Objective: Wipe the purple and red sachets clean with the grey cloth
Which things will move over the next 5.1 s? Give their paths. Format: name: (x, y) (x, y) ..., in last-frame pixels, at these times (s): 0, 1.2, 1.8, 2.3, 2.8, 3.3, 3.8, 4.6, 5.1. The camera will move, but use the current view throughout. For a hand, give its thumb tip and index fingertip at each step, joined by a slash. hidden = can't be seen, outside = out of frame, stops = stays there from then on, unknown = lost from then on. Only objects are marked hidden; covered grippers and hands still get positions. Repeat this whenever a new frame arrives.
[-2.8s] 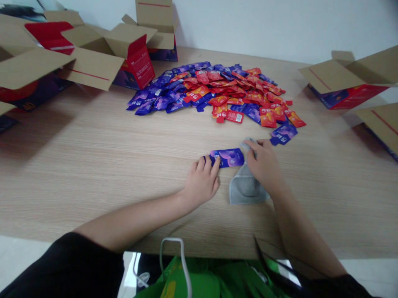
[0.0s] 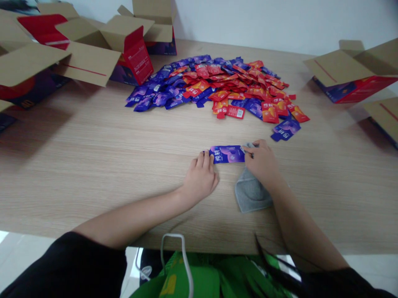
grey cloth: (252, 185) (253, 188) (253, 179) (251, 194) (266, 189) (258, 185) (252, 176) (250, 184) (249, 199)
purple sachet: hidden (226, 153) (227, 153) (223, 153) (226, 152) (224, 153) (226, 155) (223, 163) (222, 163)
right hand: (249, 153)/(241, 149) (245, 152)/(237, 151) (252, 149)/(240, 145) (233, 162)/(223, 163) (253, 156)/(245, 156) (246, 155)/(237, 145) (252, 150)/(244, 134) (247, 154)/(235, 146) (237, 164)/(225, 158)

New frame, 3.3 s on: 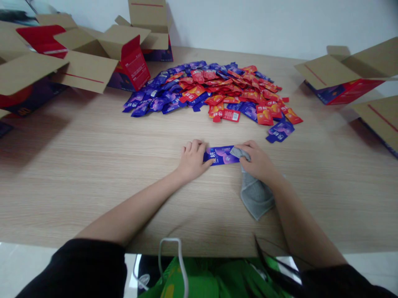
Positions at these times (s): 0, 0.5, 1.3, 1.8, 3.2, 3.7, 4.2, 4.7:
grey cloth: (255, 187) (249, 179) (247, 186) (247, 201) (237, 194) (246, 190) (232, 188) (233, 188)
purple sachet: (221, 156) (224, 158) (220, 166) (219, 166) (221, 165) (225, 164) (220, 166) (214, 168)
left hand: (213, 159)/(208, 147) (209, 157)/(212, 156) (209, 175)/(212, 166) (210, 178)/(213, 166) (211, 179)/(213, 167) (210, 180)/(213, 167) (221, 188)/(212, 167) (223, 189)/(212, 167)
right hand: (243, 158)/(234, 148) (248, 152)/(240, 137) (243, 157)/(231, 149) (234, 166)/(222, 160) (230, 158)/(227, 159) (247, 153)/(243, 155) (216, 162)/(212, 156) (217, 164)/(210, 161)

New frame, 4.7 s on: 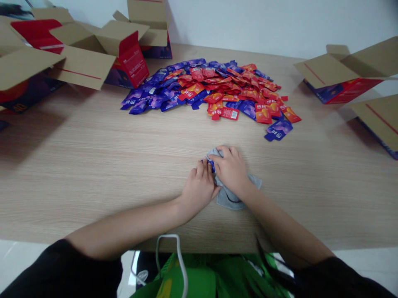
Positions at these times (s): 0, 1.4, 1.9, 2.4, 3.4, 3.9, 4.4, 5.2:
grey cloth: (231, 185) (251, 195) (227, 192) (232, 194) (248, 189) (227, 193) (229, 196) (242, 193)
purple sachet: (212, 166) (224, 161) (211, 160) (219, 160) (224, 159) (221, 155) (216, 158) (223, 158)
left hand: (220, 186)/(209, 165) (220, 186)/(209, 163) (211, 184)/(210, 164) (211, 182)/(210, 163) (219, 184)/(210, 162) (212, 188)/(213, 165) (210, 190)/(213, 166) (217, 184)/(210, 164)
right hand: (215, 162)/(208, 159) (250, 159)/(241, 157) (216, 163)/(208, 159) (226, 160)/(221, 157) (247, 154)/(241, 153) (215, 161)/(209, 158) (222, 162)/(216, 161) (242, 158)/(236, 157)

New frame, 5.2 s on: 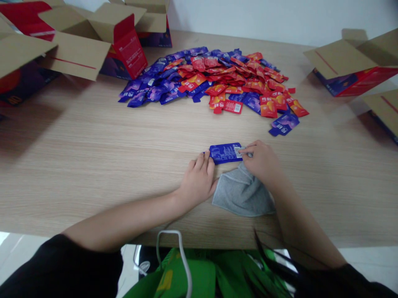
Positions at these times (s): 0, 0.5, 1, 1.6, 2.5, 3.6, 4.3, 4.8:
grey cloth: (244, 190) (247, 183) (228, 192) (246, 190) (233, 188) (237, 191) (256, 186) (238, 197)
right hand: (245, 153)/(238, 153) (251, 146)/(245, 146) (220, 160)/(212, 158) (248, 154)/(240, 156) (224, 156)/(218, 155) (225, 158)/(218, 157) (254, 148)/(248, 148) (226, 162)/(218, 162)

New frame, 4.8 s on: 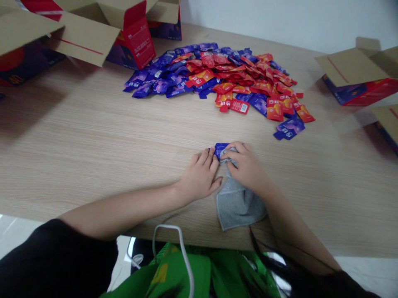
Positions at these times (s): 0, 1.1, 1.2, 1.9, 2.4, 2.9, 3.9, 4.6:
grey cloth: (238, 197) (233, 185) (231, 183) (235, 180) (232, 182) (231, 180) (242, 175) (234, 183)
right hand: (229, 161)/(220, 160) (228, 148)/(223, 146) (224, 148)/(219, 146) (233, 140)/(226, 140) (223, 146)/(220, 145) (220, 148)/(218, 145) (250, 141)/(244, 138) (233, 149)/(227, 145)

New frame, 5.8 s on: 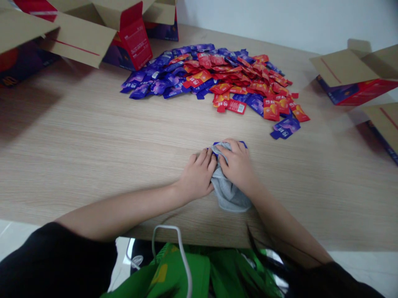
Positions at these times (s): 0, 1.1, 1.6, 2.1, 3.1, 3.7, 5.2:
grey cloth: (228, 185) (226, 190) (240, 184) (244, 175) (245, 188) (247, 180) (236, 164)
right hand: (222, 156)/(215, 148) (223, 155)/(211, 148) (244, 150)/(234, 148) (254, 142)/(242, 137) (250, 156)/(239, 155) (258, 148)/(249, 146) (235, 147)/(232, 135)

